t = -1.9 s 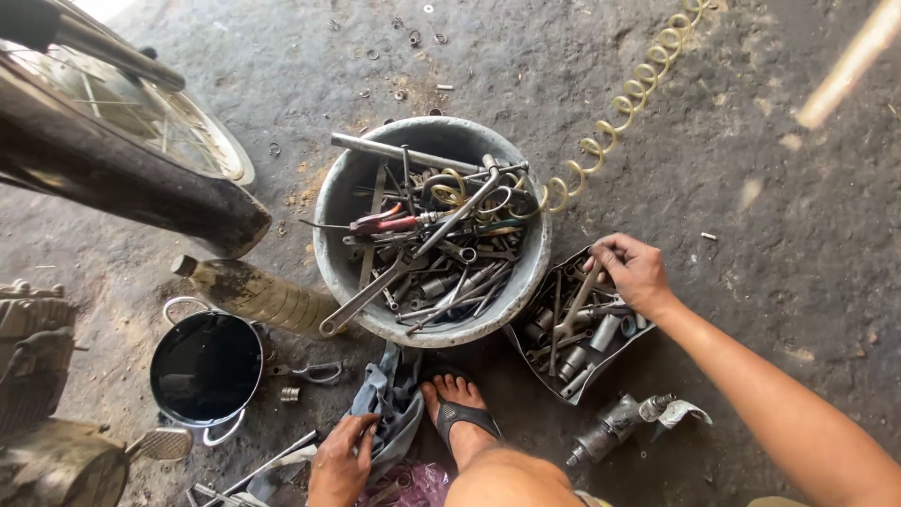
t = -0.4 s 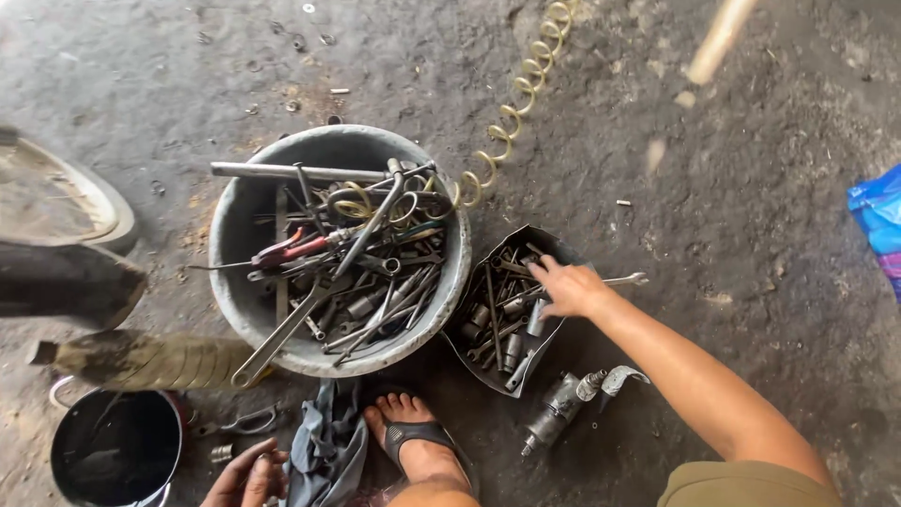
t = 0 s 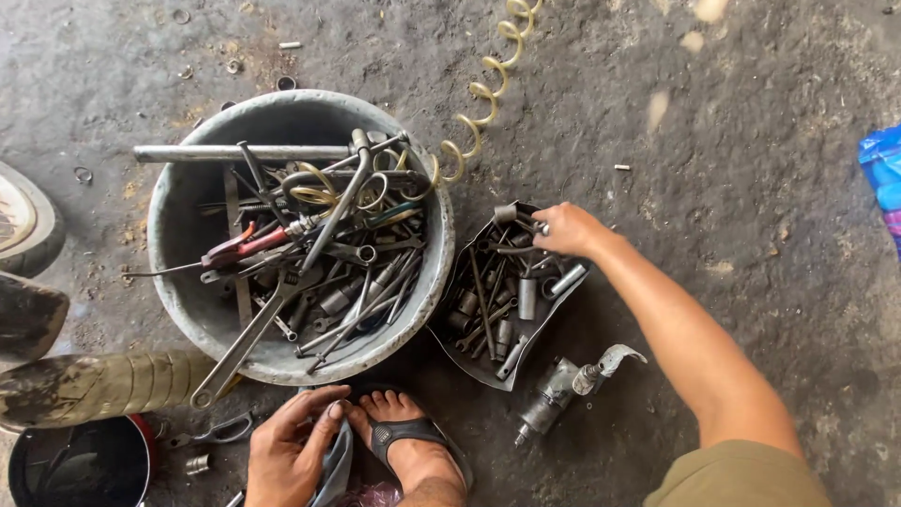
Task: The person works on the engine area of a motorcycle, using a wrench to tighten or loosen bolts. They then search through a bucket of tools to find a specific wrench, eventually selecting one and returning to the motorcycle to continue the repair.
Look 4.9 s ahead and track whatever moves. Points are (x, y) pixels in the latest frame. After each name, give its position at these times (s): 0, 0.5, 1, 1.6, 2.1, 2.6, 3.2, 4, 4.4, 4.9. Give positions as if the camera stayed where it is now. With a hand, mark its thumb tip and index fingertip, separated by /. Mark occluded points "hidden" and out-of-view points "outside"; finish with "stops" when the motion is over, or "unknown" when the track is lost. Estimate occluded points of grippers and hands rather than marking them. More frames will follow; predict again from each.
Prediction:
silver combination wrench: (542, 230) (589, 243) (562, 256) (511, 342) hidden hidden hidden hidden hidden hidden
small steel socket: (505, 213) (490, 181) stops
left hand: (338, 409)/(342, 390) (312, 397)/(314, 378) (315, 398)/(319, 382) (303, 411)/(307, 393) (283, 410)/(287, 393) (209, 464)/(211, 443) (116, 499)/(118, 478) (158, 477)/(161, 457) (195, 461)/(198, 441) (186, 469)/(189, 450)
right hand: (538, 243)/(536, 228) (574, 245)/(571, 241) (520, 275)/(513, 254) (504, 356)/(505, 356) (467, 361)/(456, 337) (395, 249)/(382, 249) (372, 331)/(366, 296) (365, 268)/(370, 248) (327, 313)/(335, 283) (350, 227)/(346, 212)

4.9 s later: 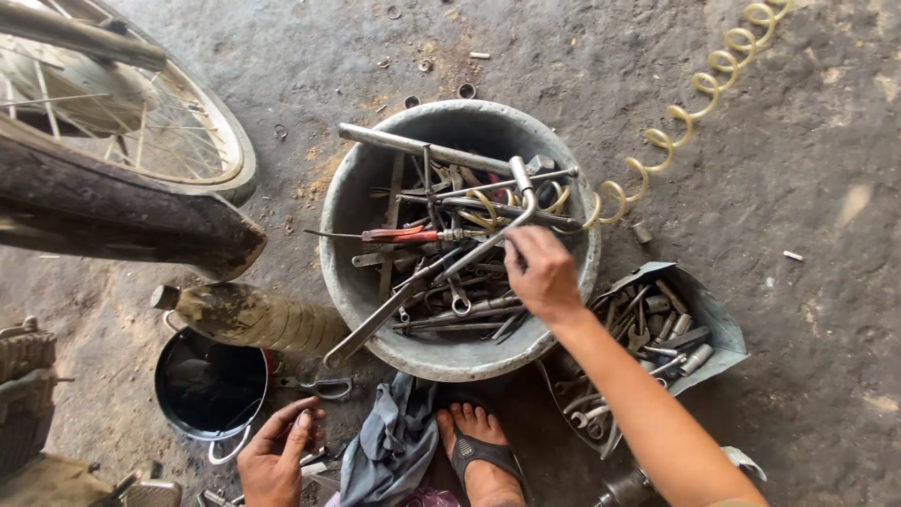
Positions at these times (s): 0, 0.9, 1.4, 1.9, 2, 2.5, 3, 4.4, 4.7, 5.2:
red air blow gun with coiled hose: (403, 237) (406, 283) (396, 367) (390, 379) (391, 380) (400, 376) (400, 373) (415, 367) (418, 362) (421, 354)
L-shaped socket wrench: (493, 241) (529, 245) (538, 321) (554, 339) (564, 360) (535, 340) hidden hidden hidden hidden
left hand: (305, 417)/(309, 400) (341, 414)/(347, 398) (342, 413)/(349, 398) (465, 380)/(471, 336) (469, 364)/(475, 313) (479, 367)/(493, 317) (479, 364)/(495, 311) outside/(353, 460) outside outside
right hand: (508, 247)/(508, 231) (480, 277)/(471, 253) (491, 357)/(473, 337) (492, 363)/(477, 333) (497, 365)/(483, 330) (491, 236)/(496, 224) (444, 226)/(444, 208) unknown

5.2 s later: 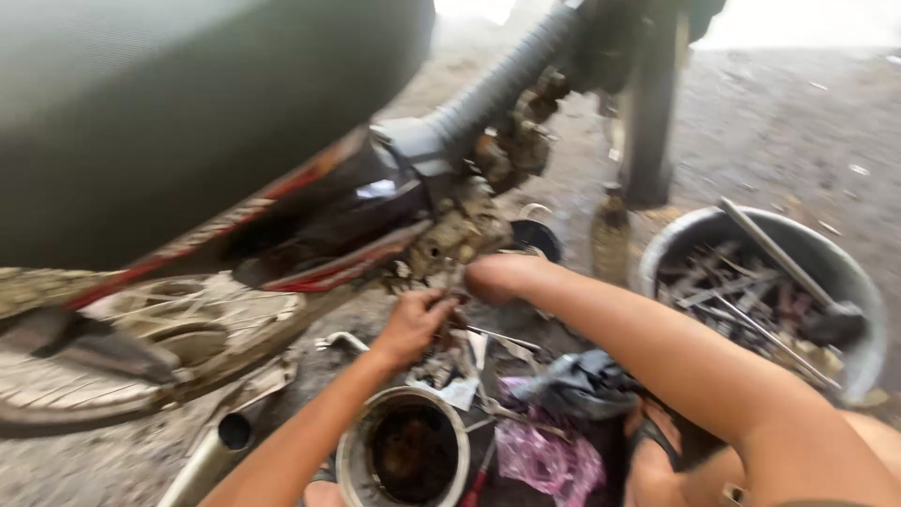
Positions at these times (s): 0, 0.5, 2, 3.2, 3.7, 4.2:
steel-handled hammer: (781, 259) (781, 259) (781, 259) outside (843, 252) (843, 252)
small open-end wrench: (448, 303) (511, 326) (653, 329) (635, 332) (654, 348) (658, 342)
left hand: (456, 302)/(464, 310) (523, 298)/(515, 319) (658, 333)/(661, 334) (639, 334)/(642, 335) (657, 349)/(659, 352) (663, 345)/(663, 348)
right hand: (488, 296)/(489, 295) (675, 293)/(672, 286) (794, 299)/(797, 297) (876, 305)/(881, 320) (744, 282)/(760, 274) (792, 320)/(800, 315)

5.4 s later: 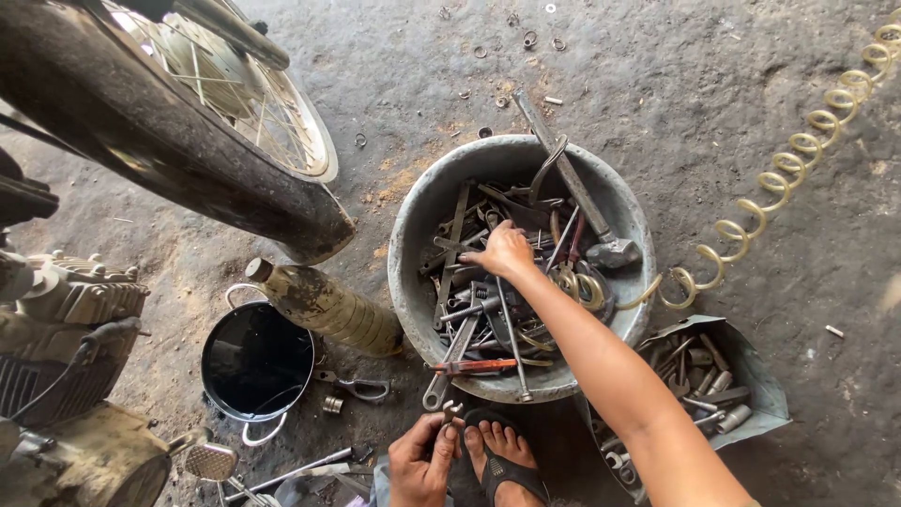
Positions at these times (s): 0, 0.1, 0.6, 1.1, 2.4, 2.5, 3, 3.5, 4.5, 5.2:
red air blow gun with coiled hose: (476, 366) (476, 366) (476, 366) (476, 366) (476, 366) (476, 366) (476, 366) (444, 230) (462, 222) (462, 222)
small open-end wrench: (448, 421) (447, 420) (445, 412) (419, 404) (425, 409) (426, 410) (422, 409) (432, 421) (440, 418) (440, 408)
large open-end wrench: hidden hidden hidden (604, 285) (506, 143) (492, 171) (470, 175) stops
metal C-clamp: (528, 317) (528, 317) (528, 317) (528, 317) (528, 317) (528, 317) (528, 305) (528, 298) (535, 205) (535, 205)
left hand: (451, 423)/(455, 417) (451, 427)/(456, 420) (447, 418)/(452, 411) (423, 411)/(432, 404) (429, 417)/(436, 413) (430, 417)/(437, 413) (430, 417)/(435, 412) (440, 425)/(445, 420) (446, 424)/(452, 420) (445, 419)/(450, 415)
right hand: (461, 257)/(512, 224) (464, 258)/(514, 229) (487, 285)/(500, 258) (572, 285)/(582, 283) (490, 157)/(515, 144) (480, 178)/(501, 162) (518, 344)/(525, 327) (524, 291)/(526, 286) (510, 349)/(503, 290) (535, 316)/(532, 290)

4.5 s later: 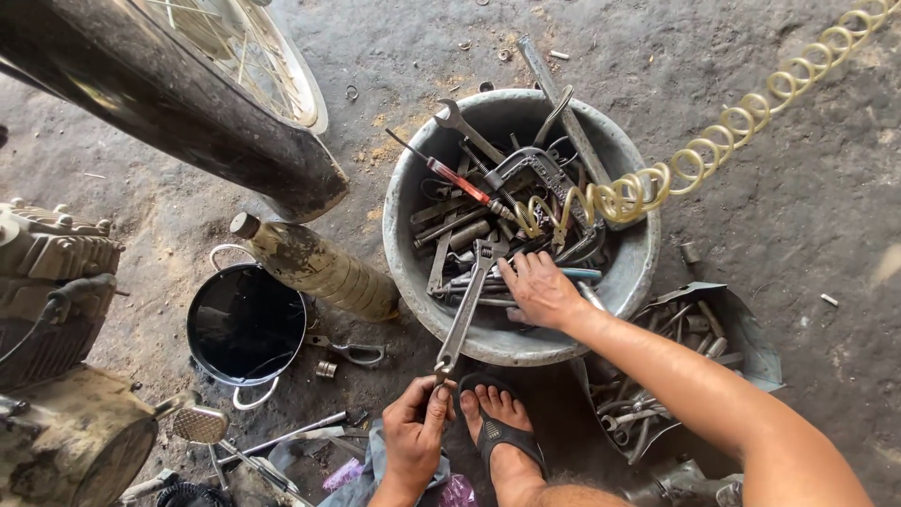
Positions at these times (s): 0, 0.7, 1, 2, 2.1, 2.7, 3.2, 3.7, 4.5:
large adjustable wrench: (466, 307) (466, 307) (440, 181) (560, 128) stops
small open-end wrench: (439, 383) (439, 373) (458, 371) hidden hidden hidden hidden hidden hidden
metal C-clamp: (542, 166) (542, 166) (521, 164) hidden hidden hidden hidden hidden hidden
cylindrical steel impact driver: hidden hidden (521, 255) (521, 255) (519, 267) (485, 254) (479, 252) (455, 249) (459, 304)
left hand: (445, 389)/(451, 385) (444, 383)/(449, 380) (460, 377)/(462, 374) (516, 285)/(538, 253) (518, 288)/(533, 263) (462, 288)/(476, 281) (462, 278)/(462, 272) (486, 268)/(489, 247) (471, 235)/(486, 209)
right hand: (509, 315)/(504, 255) (534, 283)/(532, 255) (554, 228)/(558, 204) (569, 194)/(585, 198) stops

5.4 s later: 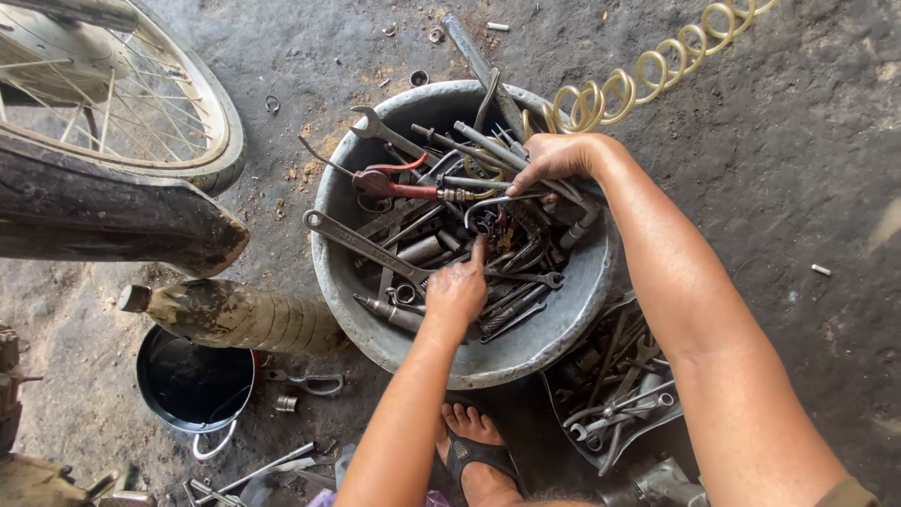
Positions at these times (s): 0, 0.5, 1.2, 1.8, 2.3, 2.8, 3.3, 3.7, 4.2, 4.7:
blue-grey rag: (377, 488) (377, 488) (377, 488) (377, 488) (377, 488) (381, 476) (347, 401) (358, 423) (361, 404) (361, 404)
pink plastic bag: hidden outside outside outside outside outside outside (417, 491) (354, 474) outside
left hand: (465, 278)/(476, 235) (392, 291)/(393, 286) (518, 293)/(515, 284) (370, 350)/(387, 319) outside/(261, 490) outside outside outside outside outside
right hand: (512, 196)/(529, 196) (515, 198)/(533, 195) (513, 199)/(526, 200) (515, 198)/(529, 199) (511, 216)/(532, 208) (391, 336)/(388, 316) (306, 482)/(262, 460) outside/(302, 493) outside outside

